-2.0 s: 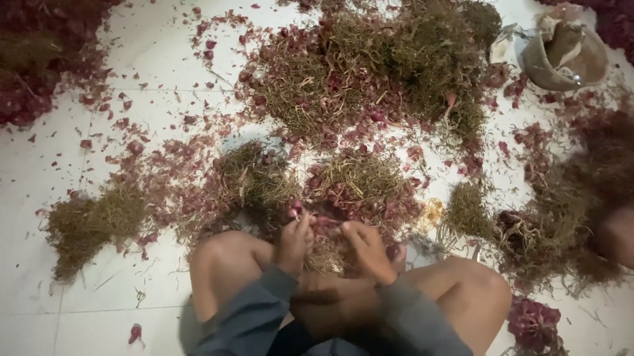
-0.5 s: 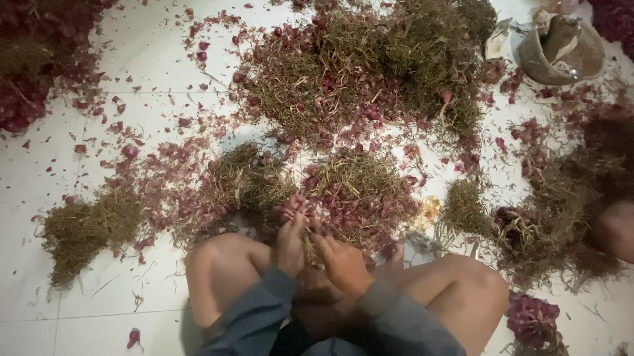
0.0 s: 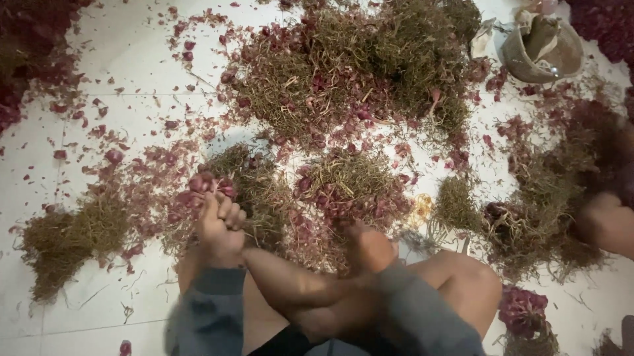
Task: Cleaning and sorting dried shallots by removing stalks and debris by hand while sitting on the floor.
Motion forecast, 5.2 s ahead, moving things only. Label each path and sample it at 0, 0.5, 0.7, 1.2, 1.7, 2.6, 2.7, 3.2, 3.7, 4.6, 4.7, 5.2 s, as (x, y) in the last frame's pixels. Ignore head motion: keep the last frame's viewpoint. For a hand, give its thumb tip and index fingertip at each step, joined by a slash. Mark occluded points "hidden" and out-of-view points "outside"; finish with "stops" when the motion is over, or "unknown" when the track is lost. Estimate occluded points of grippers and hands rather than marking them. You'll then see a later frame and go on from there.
bunch of red shallots: (211, 188) (256, 198) (260, 196) (278, 201) (303, 210) (308, 214) (306, 213) (267, 195) (242, 192) (253, 193) (254, 193) (257, 196)
single red shallot: hidden hidden hidden (396, 187) (345, 205) hidden hidden hidden hidden hidden hidden hidden
left hand: (201, 191)/(217, 193) (254, 195)/(268, 204) (257, 195)/(272, 205) (278, 202)/(289, 216) (309, 217)/(316, 228) (312, 222)/(321, 234) (309, 222)/(317, 232) (257, 196)/(272, 183) (225, 194)/(242, 200) (239, 197)/(255, 203) (240, 197)/(256, 203) (249, 199)/(265, 206)
right hand: (348, 231)/(354, 231) (354, 208)/(355, 193) (370, 193)/(376, 173) (385, 195)/(393, 178) (343, 213)/(344, 197) (318, 233)/(308, 221) (320, 234)/(307, 218) (340, 237)/(327, 222) (388, 192)/(374, 180) (376, 206)/(370, 203) (366, 210)/(360, 208) (366, 221)/(366, 207)

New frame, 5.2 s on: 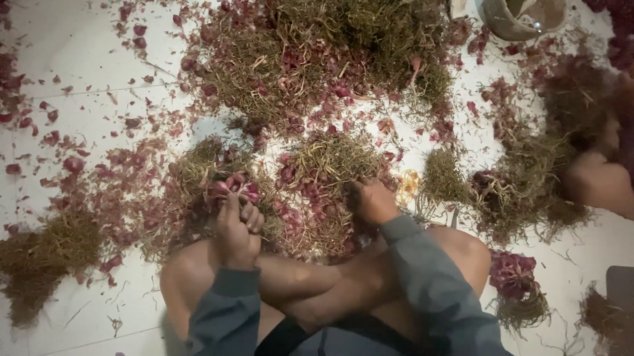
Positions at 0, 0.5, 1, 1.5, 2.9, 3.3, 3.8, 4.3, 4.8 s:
bunch of red shallots: (234, 189) (246, 192) (253, 196) (258, 192) (322, 204) (273, 178) (248, 182) (217, 187) (223, 183)
tangle of dried stalks with shallots: (330, 164) (330, 164) (330, 164) (330, 164) (330, 164) (330, 164) (330, 164) (330, 164) (346, 164)
withered shallot with dry stalk: hidden (342, 205) (361, 196) (407, 187) (621, 257) outside outside outside hidden
left hand: (225, 193)/(243, 198) (237, 194)/(254, 200) (246, 194)/(261, 203) (252, 194)/(268, 201) (339, 228)/(342, 227) (401, 250)/(394, 237) (412, 264)/(408, 258) (203, 193)/(220, 196) (217, 188)/(231, 198)
right hand: (354, 202)/(353, 188) (355, 201)/(352, 186) (377, 186)/(371, 171) (453, 189)/(442, 172) outside outside outside (369, 206)/(357, 187) (356, 161)/(349, 152)

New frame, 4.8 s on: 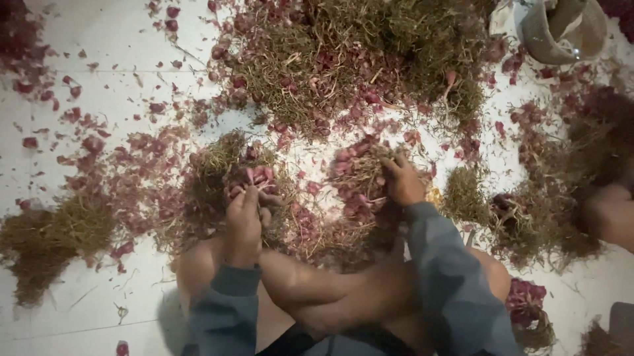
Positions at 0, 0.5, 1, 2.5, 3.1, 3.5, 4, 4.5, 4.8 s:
bunch of red shallots: (254, 182) (260, 181) (264, 177) (266, 183) (276, 181) (298, 196) (312, 201) (305, 195) (279, 188)
single red shallot: (343, 156) (339, 161) (341, 149) (410, 209) (319, 190) (318, 204) hidden hidden hidden
left hand: (248, 186)/(260, 198) (260, 181)/(272, 194) (267, 179)/(278, 193) (272, 186)/(283, 197) (286, 183)/(296, 199) (314, 192)/(314, 213) (327, 208)/(323, 220) (318, 194)/(314, 215) (294, 190)/(295, 215)
right hand: (383, 170)/(376, 160) (349, 166)/(341, 160) (352, 157)/(347, 139) (427, 208)/(422, 195) (317, 199)/(319, 189) (323, 211)/(315, 192) (327, 206)/(326, 206) (380, 189)/(383, 179) (403, 184)/(408, 178)

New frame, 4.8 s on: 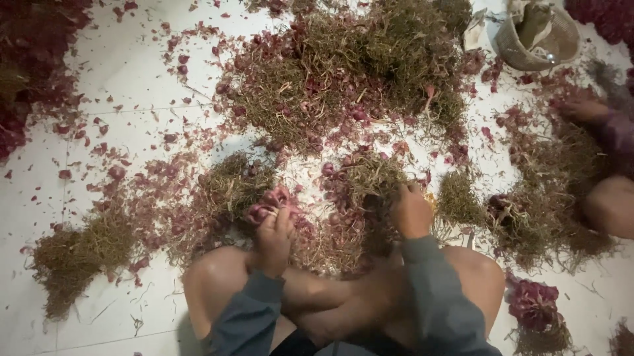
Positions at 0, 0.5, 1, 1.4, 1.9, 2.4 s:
bunch of red shallots: (271, 205) (293, 211) (285, 208) (290, 210) (303, 215) (302, 215)
left hand: (286, 205)/(288, 228) (307, 213)/(303, 233) (291, 209)/(290, 228) (298, 213)/(292, 233) (311, 222)/(313, 239) (303, 218)/(316, 226)
right hand: (390, 194)/(394, 188) (313, 224)/(314, 220) (362, 197)/(363, 197) (325, 227)/(323, 224) (324, 220)/(323, 216) (313, 241)/(306, 225)

